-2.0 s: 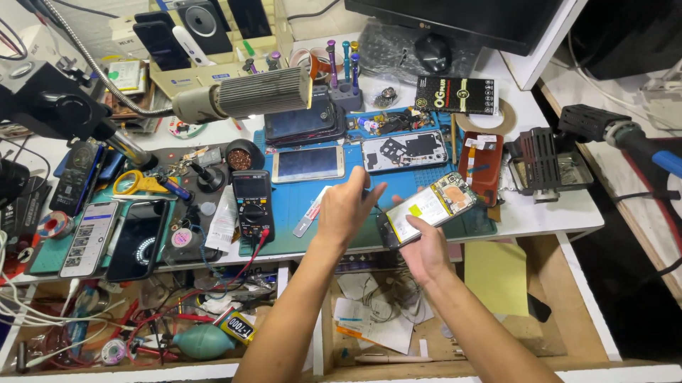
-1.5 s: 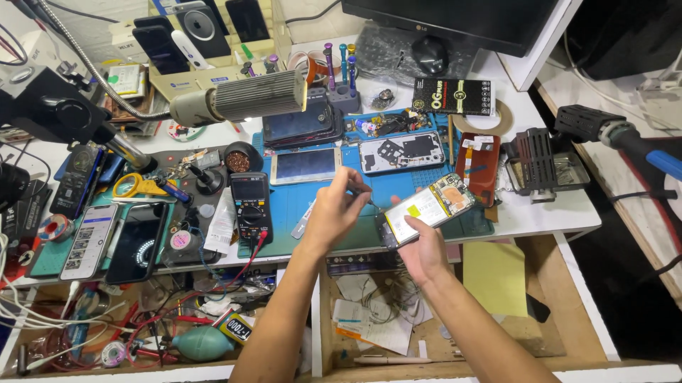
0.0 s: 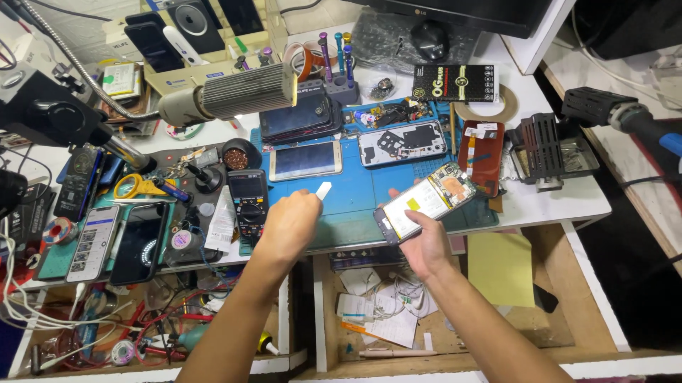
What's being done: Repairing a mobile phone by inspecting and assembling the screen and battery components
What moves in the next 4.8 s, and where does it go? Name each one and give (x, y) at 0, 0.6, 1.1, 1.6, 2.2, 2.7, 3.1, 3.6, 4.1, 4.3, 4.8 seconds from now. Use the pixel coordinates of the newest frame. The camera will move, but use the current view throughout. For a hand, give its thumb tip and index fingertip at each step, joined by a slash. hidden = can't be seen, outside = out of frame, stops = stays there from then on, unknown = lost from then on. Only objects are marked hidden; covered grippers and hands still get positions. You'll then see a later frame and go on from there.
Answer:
opened smartphone with exposed battery: (425, 204) (423, 205) (423, 207) (421, 207) (420, 207) (419, 207) (418, 211) (416, 216) (414, 207) stops
gray precision screwdriver: hidden hidden (330, 204) (326, 207) (320, 219) stops
left hand: (306, 214)/(313, 217) (328, 209)/(341, 179) (336, 210)/(333, 180) (334, 210)/(316, 181) (326, 218)/(284, 201) (324, 220)/(281, 204) (325, 220)/(278, 207) (324, 215)/(277, 205) (325, 213)/(276, 206) (326, 214)/(276, 206) (326, 217)/(282, 205)
right hand: (404, 210)/(414, 189) (407, 214)/(412, 190) (407, 219)/(412, 185) (406, 221)/(411, 186) (400, 219)/(405, 187) (399, 217)/(404, 190) (399, 217)/(402, 196) (395, 220)/(399, 201) (393, 210)/(403, 192) (393, 209)/(403, 192) (394, 210)/(406, 187)

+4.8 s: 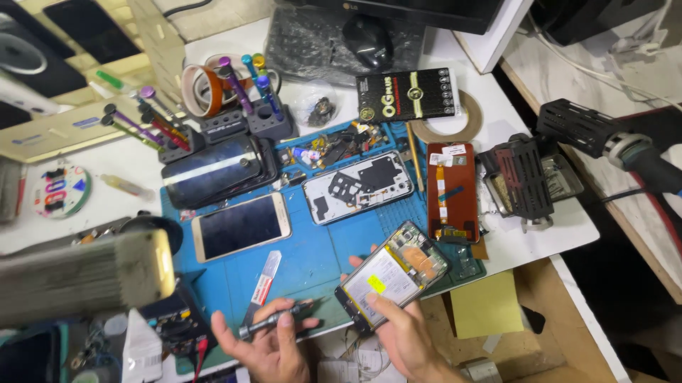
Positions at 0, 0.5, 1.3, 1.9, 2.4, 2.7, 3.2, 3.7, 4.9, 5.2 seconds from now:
gray precision screwdriver: (274, 319) (305, 343) (324, 339) (333, 317) (324, 310) (336, 306) (325, 309) (331, 296) (336, 306) (329, 313)
left hand: (283, 315)/(219, 315) (320, 335)/(285, 335) (334, 340)/(329, 345) (350, 317)/(334, 317) (349, 306)/(326, 305) (346, 305)/(334, 304) (349, 309)/(329, 310) (354, 293)/(332, 293) (356, 309)/(339, 305) (347, 315)/(332, 310)
right hand: (368, 295)/(375, 248) (373, 296)/(377, 243) (370, 298)/(375, 247) (366, 288)/(375, 253) (369, 294)/(375, 255) (367, 294)/(372, 264) (367, 296)/(376, 260) stops

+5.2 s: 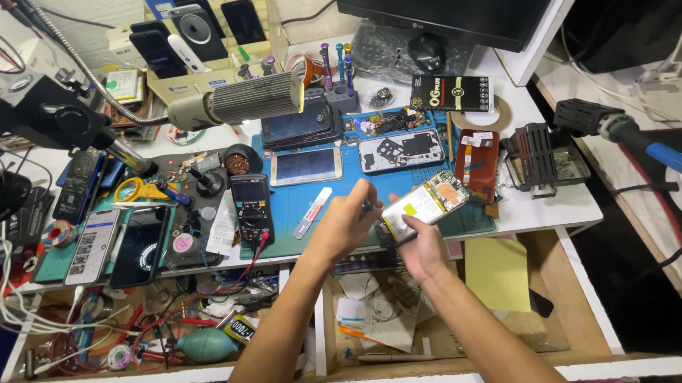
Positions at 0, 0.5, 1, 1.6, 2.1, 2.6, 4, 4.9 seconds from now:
gray precision screwdriver: (368, 205) (363, 206) (316, 227) hidden hidden hidden (358, 232) (362, 222)
left hand: (380, 212)/(371, 201) (374, 214)/(368, 197) (336, 220)/(320, 224) (324, 244)/(343, 228) (317, 241)/(323, 238) (332, 219)/(334, 197) (367, 233)/(361, 217) (378, 221)/(361, 220)
right hand: (400, 213)/(406, 194) (402, 215)/(410, 195) (404, 216)/(416, 191) stops

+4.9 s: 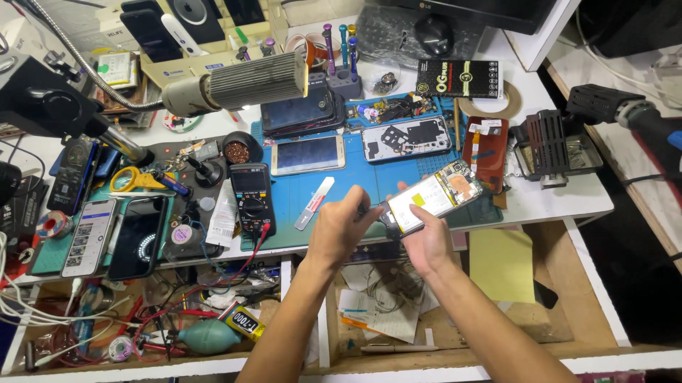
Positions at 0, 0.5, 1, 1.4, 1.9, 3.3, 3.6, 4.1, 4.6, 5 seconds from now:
gray precision screwdriver: (364, 211) (370, 210) (364, 208) (368, 207) (365, 207) (345, 203) (352, 208) (353, 209) (364, 205) (369, 205)
left hand: (381, 209)/(364, 208) (381, 220)/(370, 206) (379, 214)/(368, 207) (377, 216)/(371, 203) (373, 217)/(370, 198) (359, 208)/(347, 191) (368, 209)/(350, 197) (370, 209)/(351, 196) (378, 209)/(367, 208) (374, 213)/(368, 206)

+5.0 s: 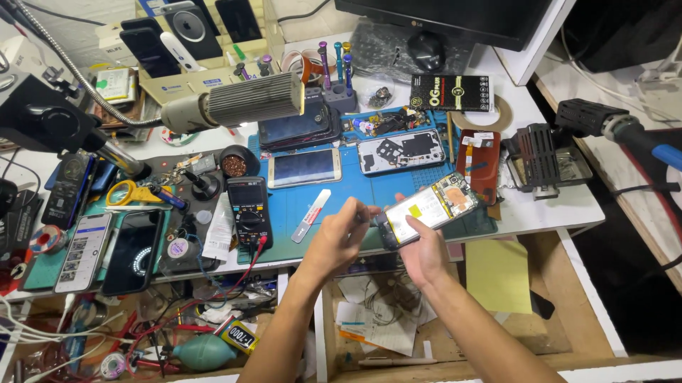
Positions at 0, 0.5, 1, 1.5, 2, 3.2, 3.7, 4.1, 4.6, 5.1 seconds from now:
gray precision screwdriver: (364, 217) (357, 214) (364, 215) (358, 213) (360, 211) (325, 239) hidden hidden hidden (362, 225)
left hand: (370, 226)/(364, 218) (374, 213)/(360, 209) (375, 223)/(362, 208) (374, 221)/(359, 207) (373, 211)/(362, 205) (340, 235)/(324, 242) (327, 251)/(348, 232) (325, 253)/(343, 236) (331, 232)/(336, 216) (372, 228)/(366, 210)

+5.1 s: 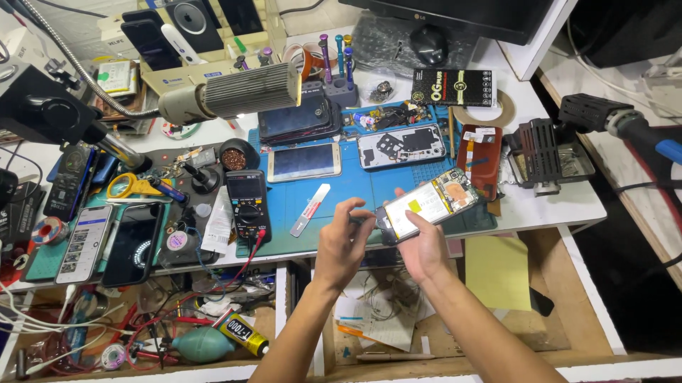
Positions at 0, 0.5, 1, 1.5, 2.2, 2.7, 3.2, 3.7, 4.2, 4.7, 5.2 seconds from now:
gray precision screwdriver: (359, 219) (353, 220) (358, 218) (364, 216) (355, 216) (316, 235) (338, 232) (335, 229) (333, 225) (330, 221) (366, 231)
left hand: (369, 222)/(363, 204) (364, 221)/(357, 204) (372, 223)/(367, 209) (373, 222)/(369, 215) (364, 222)/(359, 207) (332, 229)/(317, 235) (325, 247)/(338, 232) (325, 247)/(340, 227) (312, 227)/(319, 230) (341, 229)/(337, 202) (376, 237)/(369, 212)

